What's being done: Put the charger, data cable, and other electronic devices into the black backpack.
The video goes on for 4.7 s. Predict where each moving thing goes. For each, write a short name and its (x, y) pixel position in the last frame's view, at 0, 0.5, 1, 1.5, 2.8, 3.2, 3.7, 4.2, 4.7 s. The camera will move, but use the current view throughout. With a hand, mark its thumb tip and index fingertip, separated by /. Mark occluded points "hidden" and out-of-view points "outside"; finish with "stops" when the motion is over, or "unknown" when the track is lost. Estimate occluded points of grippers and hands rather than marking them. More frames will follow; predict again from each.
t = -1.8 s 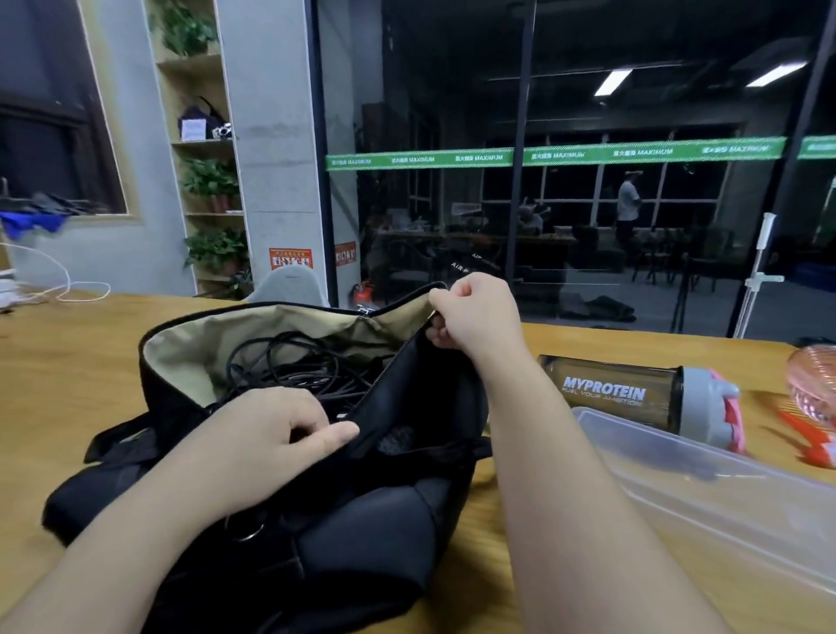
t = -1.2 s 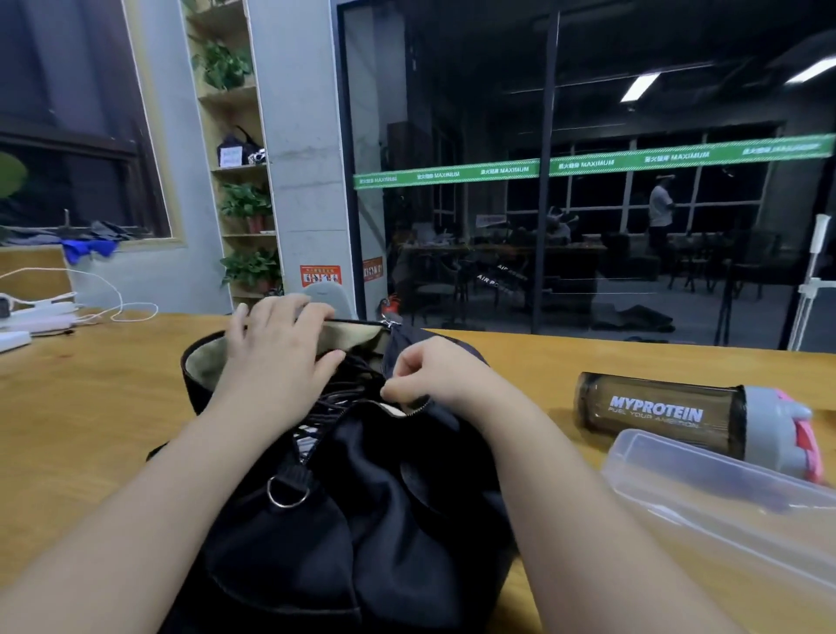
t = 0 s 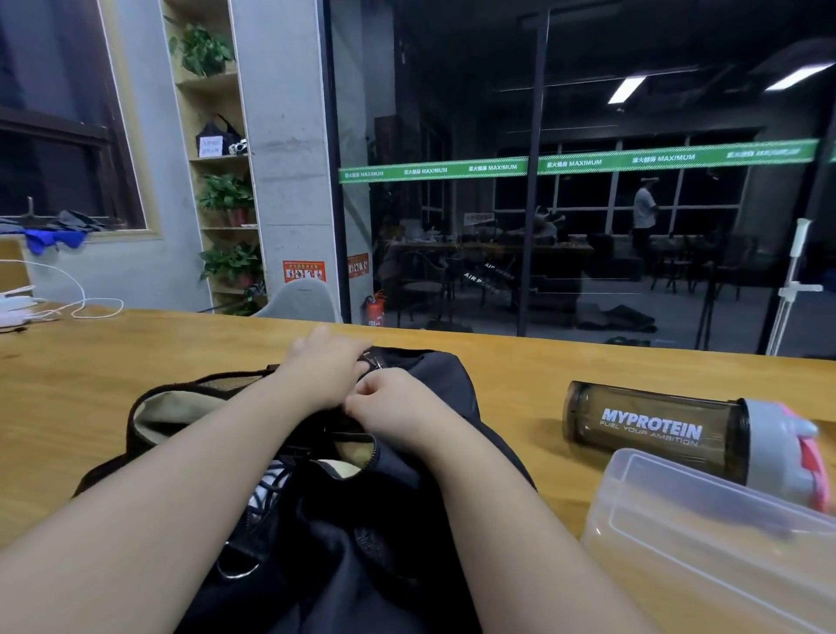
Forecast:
black fabric bag: (327, 497) (307, 508) (309, 510) (308, 512) (295, 500) (287, 504) (285, 520) (264, 539) (239, 541)
left hand: (365, 355)/(367, 355) (354, 352)/(353, 366) (361, 370)/(366, 370) (361, 372)/(365, 374) (306, 365)/(318, 365) (303, 365)/(311, 367) (276, 409)/(281, 413) (237, 427)/(239, 425) (206, 425)/(210, 423)
right hand: (357, 402)/(361, 419) (376, 374)/(378, 358) (385, 392)/(340, 359) (384, 379)/(373, 364) (414, 336)/(420, 339) (380, 363)/(364, 358) (357, 352)/(335, 344) (357, 379)/(333, 349) (294, 379)/(275, 374)

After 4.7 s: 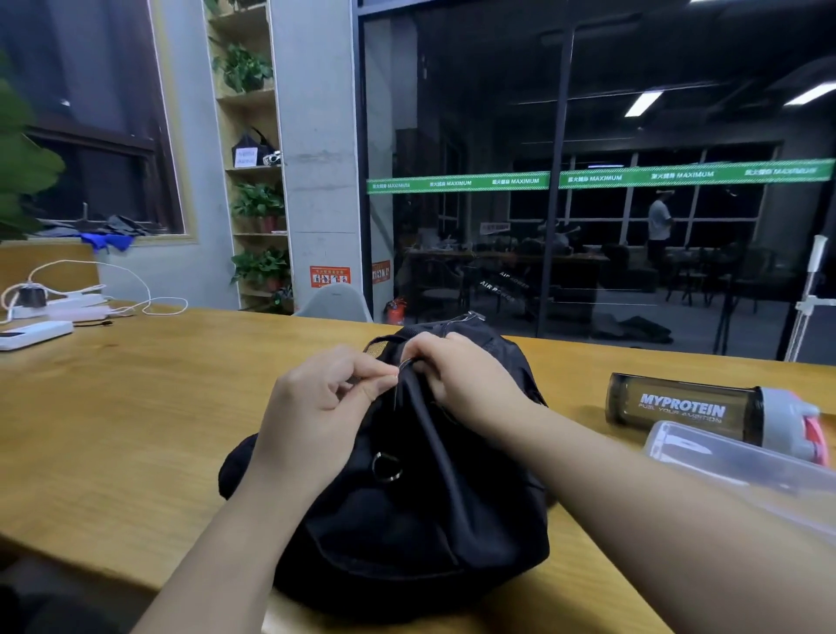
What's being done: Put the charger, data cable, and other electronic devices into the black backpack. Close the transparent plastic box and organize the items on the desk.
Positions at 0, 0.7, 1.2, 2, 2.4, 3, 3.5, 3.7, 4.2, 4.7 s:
black fabric bag: (398, 464) (405, 477) (438, 470) (419, 449) (404, 447) (325, 418) (306, 414) (287, 407) (275, 404) (457, 380)
left hand: (388, 380)/(399, 377) (373, 379)/(382, 379) (433, 415)/(437, 412) (548, 442)/(546, 395) (515, 436)/(531, 409) (447, 409)/(404, 406) (412, 413)/(383, 392) (390, 408)/(363, 388) (392, 396)/(354, 397) (534, 347)/(554, 363)
right hand: (416, 358)/(399, 354) (432, 373)/(422, 371) (515, 427)/(506, 413) (569, 432)/(573, 375) (568, 448)/(558, 397) (554, 451)/(547, 402) (549, 459)/(541, 411) (544, 459)/(536, 413) (538, 456)/(533, 411) (578, 420)/(585, 367)

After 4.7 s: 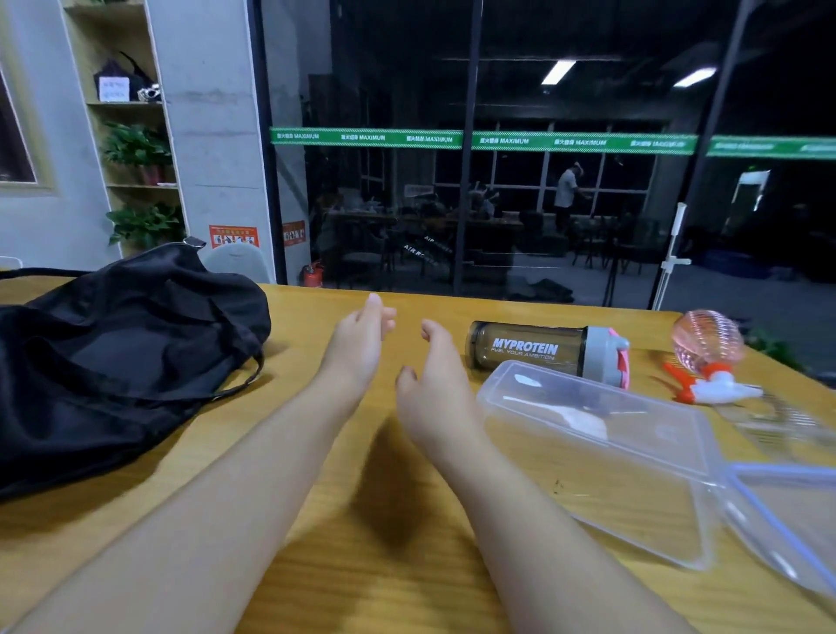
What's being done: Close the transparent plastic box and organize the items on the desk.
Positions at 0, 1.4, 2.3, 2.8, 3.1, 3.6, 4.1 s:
transparent plastic box: (601, 451) (579, 445) (645, 374) (631, 362) (635, 378) (655, 405) (615, 364)
left hand: (372, 293)/(400, 310) (487, 341)/(490, 390) (550, 381)/(543, 334) (520, 380)/(514, 306) (519, 413)/(536, 318) (577, 492)/(569, 377) (583, 452)/(536, 356)
right hand: (409, 364)/(423, 312) (669, 422)/(660, 421) (756, 377)/(731, 373) (754, 388)/(726, 400) (777, 389)/(727, 411) (769, 357)/(770, 357) (745, 485)/(759, 406)

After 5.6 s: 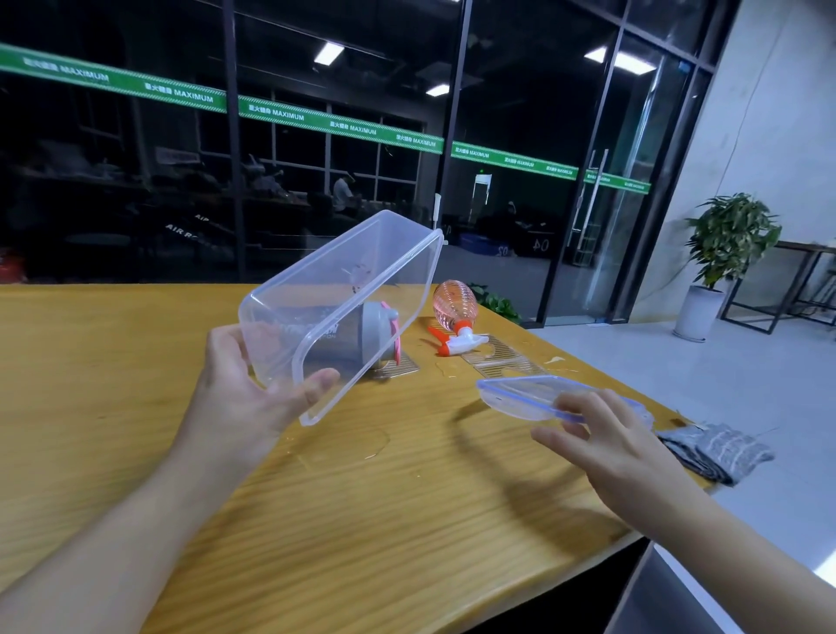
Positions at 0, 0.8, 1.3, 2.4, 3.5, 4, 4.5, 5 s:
transparent plastic box: (342, 311) (306, 265) (301, 289) (309, 349) (334, 352) (341, 365) (270, 465) (200, 590)
clear lid with blue seal: (559, 400) (549, 368) (482, 284) (275, 249) (330, 264) (333, 306) (200, 431) outside
left hand: (346, 375)/(273, 330) (305, 343)/(265, 318) (265, 316)/(266, 308) (258, 303)/(269, 325) (259, 323)/(276, 329) unknown
right hand: (579, 416)/(543, 419) (608, 383)/(577, 382) (551, 312)/(537, 314) (351, 347)/(324, 355) (341, 363)/(351, 339) (473, 280)/(446, 271) (410, 363)/(395, 343) (357, 495)/(373, 416)

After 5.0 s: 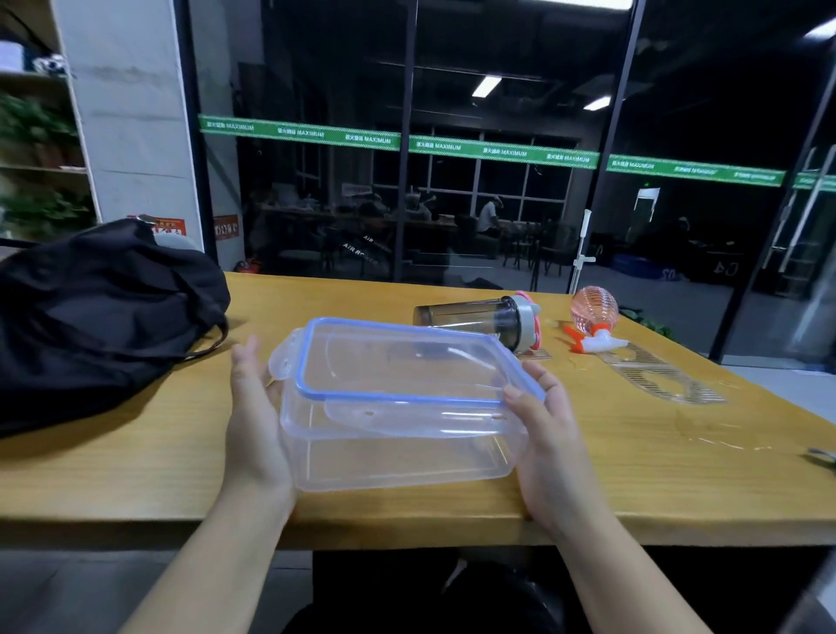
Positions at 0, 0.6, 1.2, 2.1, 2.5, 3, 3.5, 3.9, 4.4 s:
transparent plastic box: (402, 425) (404, 456) (413, 448) (418, 452) stops
clear lid with blue seal: (411, 366) (408, 389) (416, 389) (422, 395) stops
left hand: (233, 334)/(258, 320) (328, 458)/(333, 369) (357, 470)/(345, 392) (358, 449)/(360, 405) (358, 461)/(366, 416) (370, 490)/(365, 420) (387, 462)/(373, 406) (404, 475)/(382, 393) (399, 474)/(385, 402)
right hand: (498, 392)/(511, 359) (517, 391)/(504, 370) (490, 439)/(491, 389) (507, 441)/(523, 395) (512, 448)/(528, 399) (513, 445)/(522, 414) (485, 449)/(479, 377) (489, 456)/(481, 387) (483, 447)/(487, 394)

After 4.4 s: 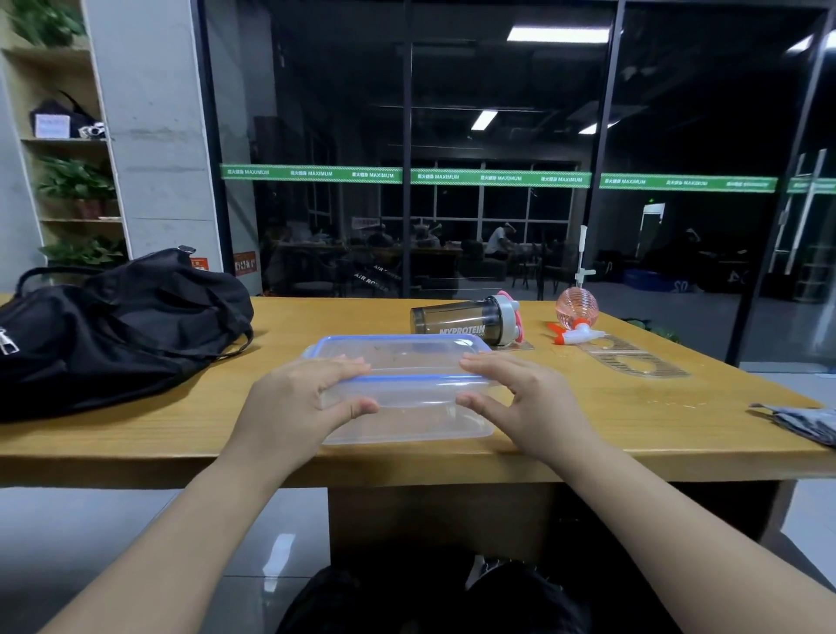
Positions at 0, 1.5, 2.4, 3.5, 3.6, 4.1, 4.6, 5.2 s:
left hand: (384, 403)/(376, 361) (390, 335)/(384, 345) (337, 338)/(338, 318) (374, 410)/(362, 340) (371, 408)/(362, 342) (371, 399)/(363, 339) (382, 397)/(367, 342) (373, 400)/(363, 341)
right hand: (452, 391)/(457, 356) (422, 331)/(429, 334) (458, 341)/(452, 324) (443, 402)/(434, 345) (443, 401)/(436, 348) (448, 395)/(440, 348) (463, 389)/(449, 357) (460, 395)/(450, 367)

